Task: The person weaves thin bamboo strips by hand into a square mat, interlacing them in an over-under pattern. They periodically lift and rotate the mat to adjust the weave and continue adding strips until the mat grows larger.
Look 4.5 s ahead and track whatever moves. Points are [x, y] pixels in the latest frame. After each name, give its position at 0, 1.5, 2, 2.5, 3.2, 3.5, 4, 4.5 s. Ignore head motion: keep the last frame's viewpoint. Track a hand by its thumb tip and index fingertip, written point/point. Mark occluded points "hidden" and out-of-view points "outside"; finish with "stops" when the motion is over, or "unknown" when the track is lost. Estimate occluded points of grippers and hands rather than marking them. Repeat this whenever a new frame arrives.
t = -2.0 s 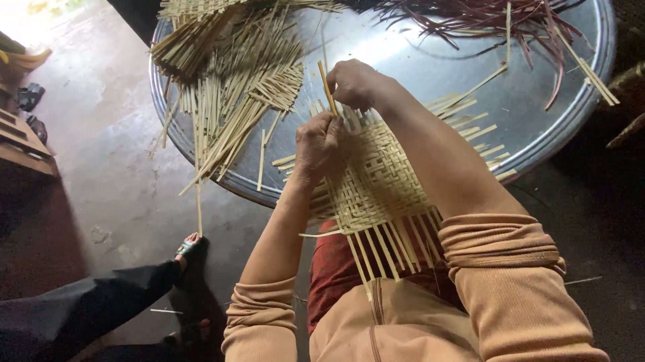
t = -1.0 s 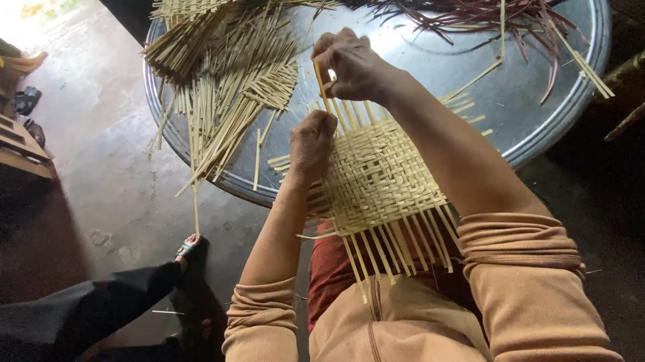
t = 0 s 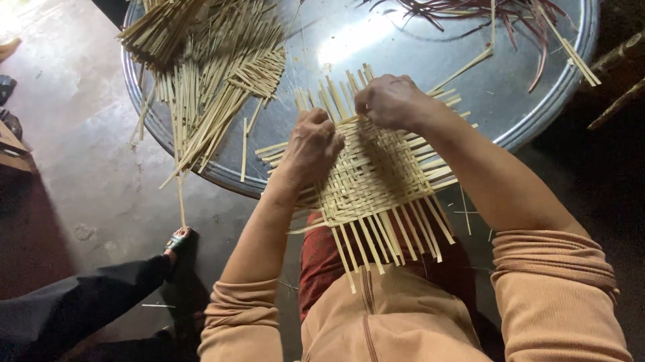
square woven bamboo mat: [365, 166] [354, 154] stops
left hand: [344, 136]/[332, 141] [342, 85]/[340, 96] [353, 113]/[350, 116] [354, 114]/[354, 115] [369, 94]/[364, 103] [367, 92]/[362, 100] stops
right hand: [366, 109]/[362, 114] [360, 63]/[354, 63] [355, 73]/[353, 60] [404, 101]/[399, 104] [388, 66]/[380, 77] [390, 68]/[378, 78] [389, 67]/[380, 71] [390, 66]/[384, 66]

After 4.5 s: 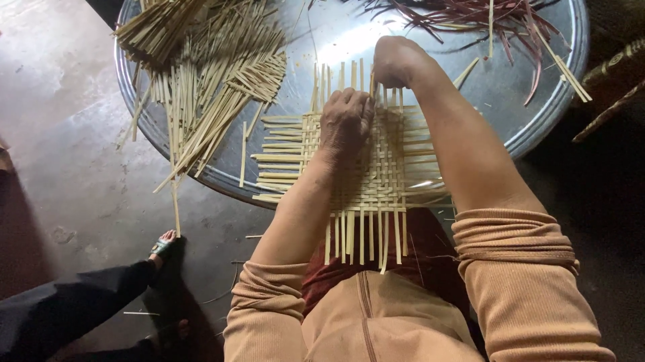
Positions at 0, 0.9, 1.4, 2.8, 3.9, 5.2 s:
left hand: [371, 97]/[365, 104] [366, 100]/[363, 108] [365, 100]/[360, 113] [389, 124]/[385, 119] [385, 111]/[382, 112] [333, 89]/[294, 34]
right hand: [393, 74]/[388, 74] [376, 71]/[367, 64] [372, 75]/[372, 73] [407, 112]/[405, 108] [385, 84]/[388, 78] [411, 84]/[408, 84]

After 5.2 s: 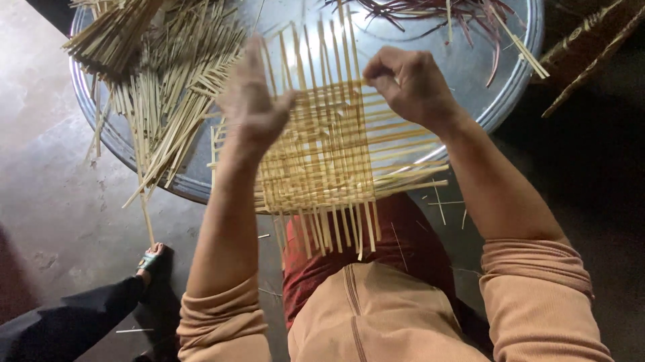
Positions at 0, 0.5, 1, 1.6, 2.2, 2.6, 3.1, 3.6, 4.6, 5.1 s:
square woven bamboo mat: [317, 149] [292, 83] [319, 114] [342, 135] [349, 141] [345, 149] [344, 151] [343, 155] stops
left hand: [295, 88]/[249, 35] [210, 49]/[187, 41] [347, 159]/[345, 155] [390, 179]/[393, 170] [370, 122]/[381, 116] [361, 135]/[370, 131] [375, 123]/[376, 125] [394, 90]/[381, 107] [378, 109]/[376, 109] [366, 95]/[360, 99]

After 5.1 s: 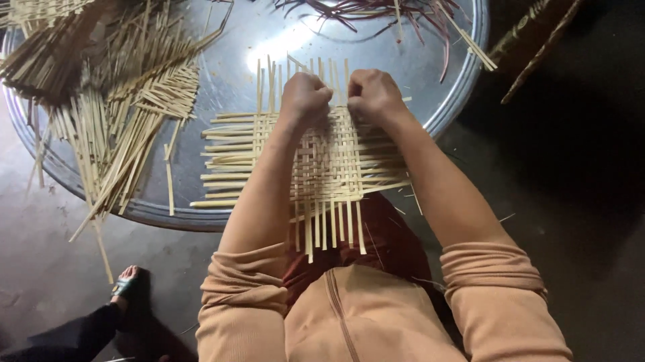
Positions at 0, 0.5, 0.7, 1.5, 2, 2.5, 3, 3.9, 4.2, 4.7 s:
square woven bamboo mat: [306, 157] [303, 158] [305, 157] [311, 180] [314, 181] [302, 85] [334, 125] [338, 164] stops
left hand: [328, 94]/[322, 99] [321, 97]/[328, 94] [326, 98]/[334, 93] [388, 229]/[371, 173] [322, 270]/[349, 257] [154, 196]/[130, 178] [247, 190]/[236, 174] [331, 133]/[305, 117] [331, 133]/[307, 118] [325, 129]/[318, 103]
right hand: [358, 101]/[354, 101] [356, 102]/[346, 94] [354, 97]/[348, 84] [373, 116]/[376, 99] [390, 106]/[394, 93] [368, 14]/[405, 21] [348, 25]/[348, 24] [330, 98]/[329, 96] [340, 93]/[339, 83] [320, 102]/[326, 91]

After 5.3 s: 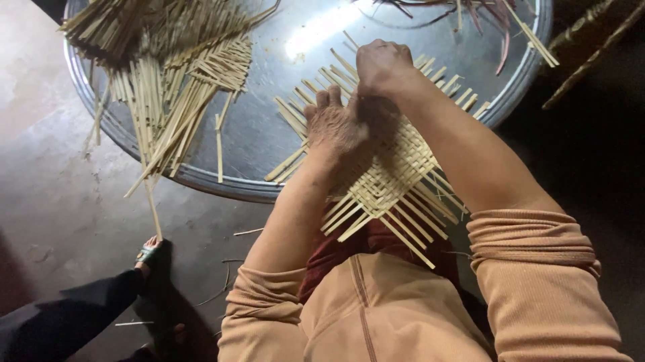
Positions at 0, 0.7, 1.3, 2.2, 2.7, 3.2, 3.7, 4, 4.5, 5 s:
short bamboo strip: [352, 41] [352, 41] [352, 41] [385, 38] [422, 35] [496, 51] [552, 62] [588, 79] [544, 26] [505, 47]
left hand: [377, 121]/[363, 87] [372, 113]/[358, 90] [372, 117]/[356, 90] [373, 117]/[357, 91] [346, 109]/[342, 88] [331, 85]/[316, 79] [335, 76]/[337, 79] [336, 75]/[339, 78] [337, 77]/[341, 75] [338, 80]/[327, 70]
right hand: [361, 89]/[370, 68] [383, 81]/[384, 78] [423, 28]/[425, 27] unknown

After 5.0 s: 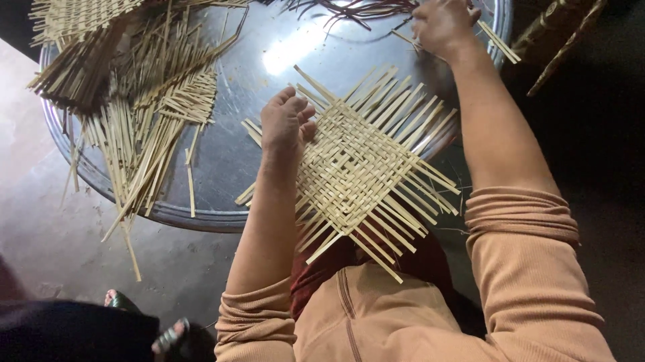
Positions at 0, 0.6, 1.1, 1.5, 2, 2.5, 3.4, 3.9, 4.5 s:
long thin bamboo strip: hidden [427, 139] [254, 221] [272, 229] [246, 254] [283, 311] [283, 294] [345, 287] [348, 291]
left hand: [304, 100]/[294, 90] [337, 134]/[321, 101] [317, 208]/[322, 202] [256, 233]/[245, 225] [339, 262]/[346, 251] [369, 293]/[356, 273] [354, 299]/[352, 295] [345, 291]/[352, 285] [345, 297]/[346, 281]
right hand: [414, 21]/[414, 26] [450, 126]/[442, 125] [385, 199]/[384, 202] [389, 203]/[389, 212] [389, 241]/[384, 253] [368, 273]/[371, 267] [362, 295]/[364, 291] [357, 287]/[357, 283] [362, 295]/[358, 295]

